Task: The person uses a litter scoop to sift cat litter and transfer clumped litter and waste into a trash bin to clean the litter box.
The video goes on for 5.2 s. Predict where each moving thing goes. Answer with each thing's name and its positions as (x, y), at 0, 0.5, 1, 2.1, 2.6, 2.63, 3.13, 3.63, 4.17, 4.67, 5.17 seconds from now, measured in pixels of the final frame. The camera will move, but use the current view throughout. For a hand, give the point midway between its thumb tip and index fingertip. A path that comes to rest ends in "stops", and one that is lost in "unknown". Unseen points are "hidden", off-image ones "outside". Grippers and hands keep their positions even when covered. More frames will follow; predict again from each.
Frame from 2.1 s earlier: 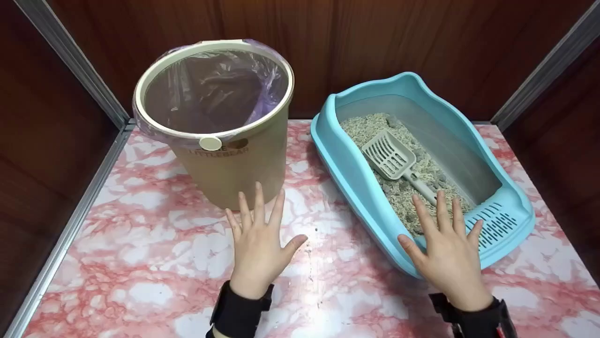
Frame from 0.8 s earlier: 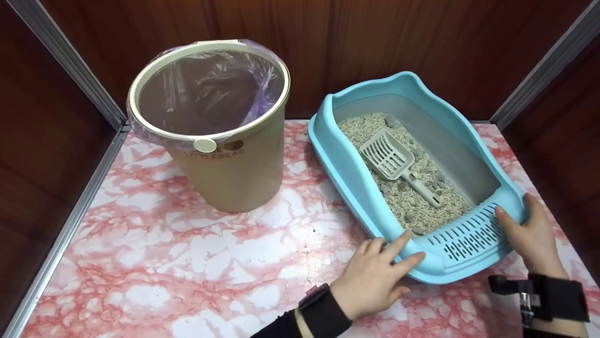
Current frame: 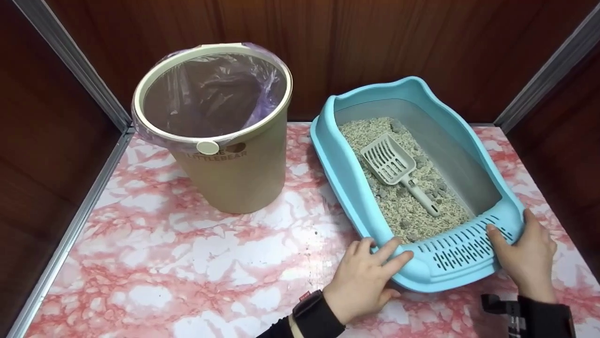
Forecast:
beige trash bin with purple liner: (217, 126) (217, 126) (217, 126) (221, 134) (218, 138) (220, 139) (252, 156) (255, 166) stops
left hand: (409, 270) (378, 270) (377, 267) (221, 150) (230, 162) (232, 164) (257, 200) (259, 216) stops
right hand: (515, 217) (493, 244) (493, 244) (453, 253) (451, 252) (451, 252) (450, 251) (451, 252) (483, 214) (407, 197) (412, 190)

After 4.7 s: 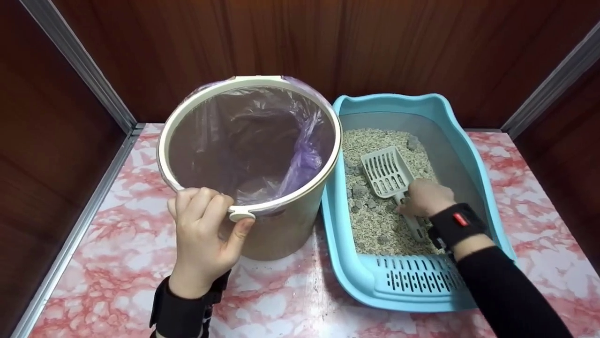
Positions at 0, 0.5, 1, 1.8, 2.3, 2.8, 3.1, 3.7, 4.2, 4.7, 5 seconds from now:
gray slotted litter scoop: (392, 181) (391, 176) (418, 191) (397, 178) (396, 176) (403, 149) (401, 150) (394, 153) stops
right hand: (408, 207) (414, 200) (456, 189) (421, 186) (424, 186) (428, 172) (428, 173) (420, 179) stops

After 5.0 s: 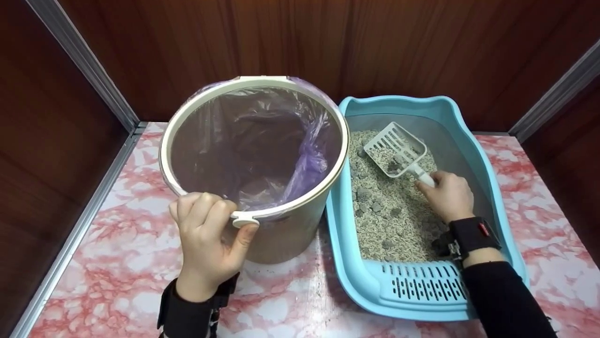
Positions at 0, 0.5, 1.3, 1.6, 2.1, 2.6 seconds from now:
gray slotted litter scoop: (402, 157) (399, 156) (402, 157) (403, 156) (408, 152) (397, 62)
right hand: (425, 181) (424, 186) (427, 184) (427, 184) (426, 179) (426, 110)

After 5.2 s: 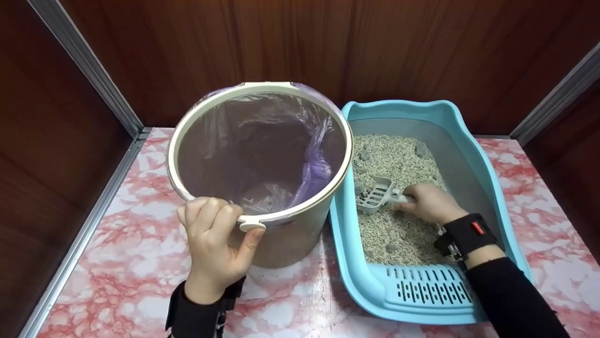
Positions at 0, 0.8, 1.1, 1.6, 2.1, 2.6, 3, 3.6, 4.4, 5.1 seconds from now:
gray slotted litter scoop: (380, 195) (393, 168) (392, 168) (390, 169) (389, 169) (393, 167) stops
right hand: (405, 204) (421, 184) (418, 186) (419, 190) (420, 190) (420, 185) stops

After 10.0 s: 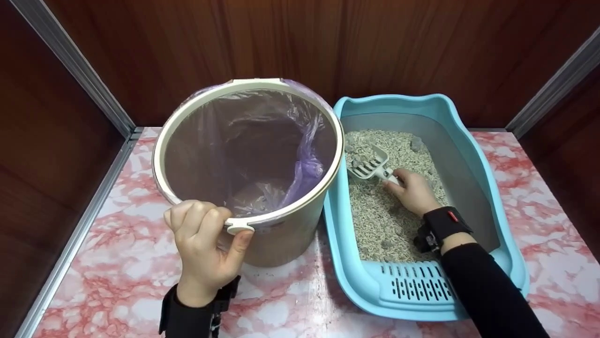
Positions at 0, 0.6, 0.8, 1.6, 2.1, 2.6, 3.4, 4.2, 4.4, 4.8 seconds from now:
gray slotted litter scoop: (371, 163) (378, 156) (379, 154) (379, 151) (383, 150) (382, 151) (383, 153) (390, 147) (391, 146) (388, 149)
right hand: (391, 179) (400, 175) (400, 172) (401, 172) (404, 172) (405, 170) (404, 175) (409, 171) stops

